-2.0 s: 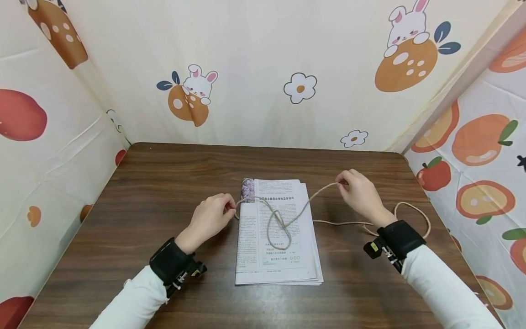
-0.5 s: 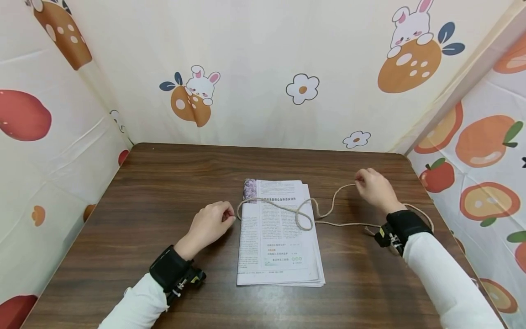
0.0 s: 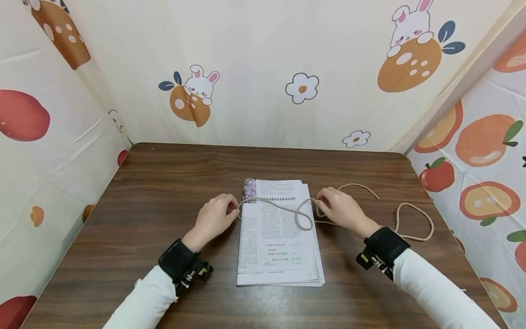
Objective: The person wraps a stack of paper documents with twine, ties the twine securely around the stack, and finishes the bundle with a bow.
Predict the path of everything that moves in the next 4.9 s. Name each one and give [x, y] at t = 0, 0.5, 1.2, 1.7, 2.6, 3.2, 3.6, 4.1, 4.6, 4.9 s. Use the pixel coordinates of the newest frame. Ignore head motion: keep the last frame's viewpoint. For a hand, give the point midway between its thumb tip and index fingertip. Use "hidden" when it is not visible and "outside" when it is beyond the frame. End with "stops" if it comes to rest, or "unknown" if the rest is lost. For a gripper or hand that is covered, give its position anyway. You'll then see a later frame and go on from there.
beige twine: [298, 212] [297, 212] [304, 216] [307, 216] [310, 199] stops
left hand: [236, 211] [239, 207] [242, 210] [242, 211] [241, 212] [238, 214] [240, 219] [248, 221] [264, 225] [280, 226]
right hand: [319, 201] [319, 208] [344, 199] [366, 188] [373, 197] [379, 229] [378, 240] [373, 234] [340, 229] [319, 233]

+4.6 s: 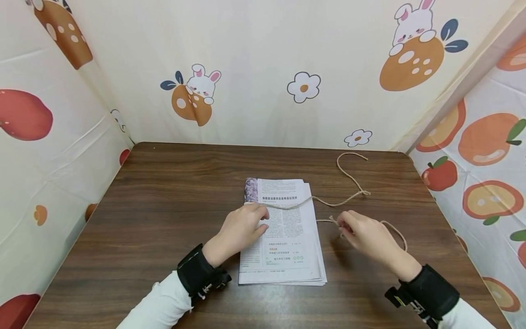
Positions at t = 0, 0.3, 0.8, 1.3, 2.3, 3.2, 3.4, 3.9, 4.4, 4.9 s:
beige twine: [311, 197] [311, 198] [310, 197] [310, 198] [292, 207] [290, 201] [289, 201] [290, 200] [288, 204] [288, 206]
left hand: [266, 224] [282, 226] [295, 231] [291, 219] [238, 174] [194, 168] [189, 168] [182, 170] [182, 174] [188, 179]
right hand: [342, 228] [321, 232] [303, 233] [304, 235] [306, 242] [323, 198] [321, 185] [306, 168] [300, 163] [297, 172]

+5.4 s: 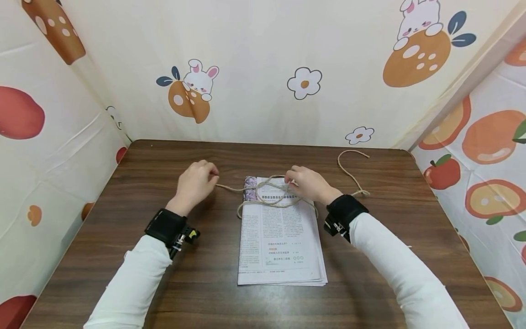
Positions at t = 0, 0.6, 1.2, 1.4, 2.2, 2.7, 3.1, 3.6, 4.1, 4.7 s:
beige twine: [287, 205] [280, 205] [280, 206] [280, 206] [280, 206] [276, 202] [272, 202] [271, 202] [271, 202] [265, 197]
left hand: [215, 176] [259, 192] [255, 193] [252, 186] [236, 178] [230, 183] [234, 181] [236, 178] [249, 203] [252, 197]
right hand: [289, 185] [284, 193] [285, 189] [286, 182] [281, 185] [282, 194] [276, 203] [277, 203] [277, 203] [272, 209]

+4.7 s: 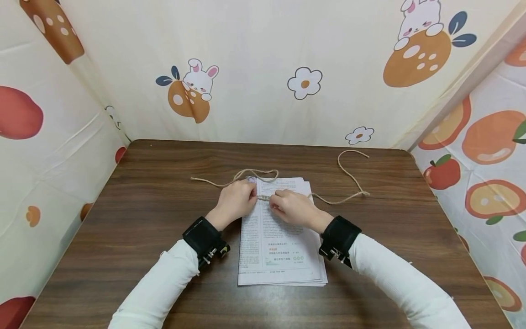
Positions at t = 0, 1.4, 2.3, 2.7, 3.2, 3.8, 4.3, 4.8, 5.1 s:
beige twine: [265, 197] [262, 187] [277, 205] [279, 207] [276, 203] [275, 195] [278, 210] [279, 219] [280, 219]
left hand: [252, 198] [242, 190] [241, 192] [241, 193] [242, 194] [243, 194] [243, 193] [244, 196] [251, 200]
right hand: [273, 209] [262, 202] [278, 237] [285, 245] [271, 227] [257, 217] [263, 241] [269, 260] [269, 261]

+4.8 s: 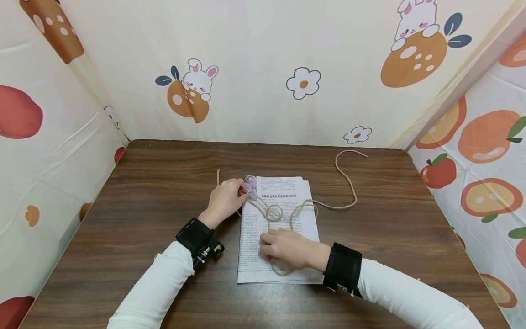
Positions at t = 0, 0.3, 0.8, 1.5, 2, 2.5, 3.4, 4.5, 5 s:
beige twine: [279, 218] [280, 218] [279, 213] [283, 217] [283, 218] [283, 216] [292, 206] [288, 202] [290, 203]
left hand: [244, 195] [250, 199] [262, 214] [262, 214] [260, 218] [257, 220] [220, 232] [186, 219] [237, 218]
right hand: [269, 259] [269, 259] [274, 244] [308, 200] [308, 200] [309, 203] [322, 197] [326, 195] [322, 194]

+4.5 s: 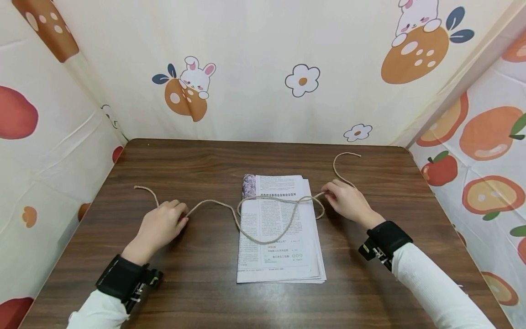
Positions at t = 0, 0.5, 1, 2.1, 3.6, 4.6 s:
beige twine: [288, 201] [289, 202] [289, 203] [281, 212] [281, 206] [280, 213]
left hand: [185, 219] [236, 218] [267, 237] [214, 227] [252, 217] [243, 228]
right hand: [326, 194] [321, 193] [317, 197] [322, 199] [310, 205] [310, 196]

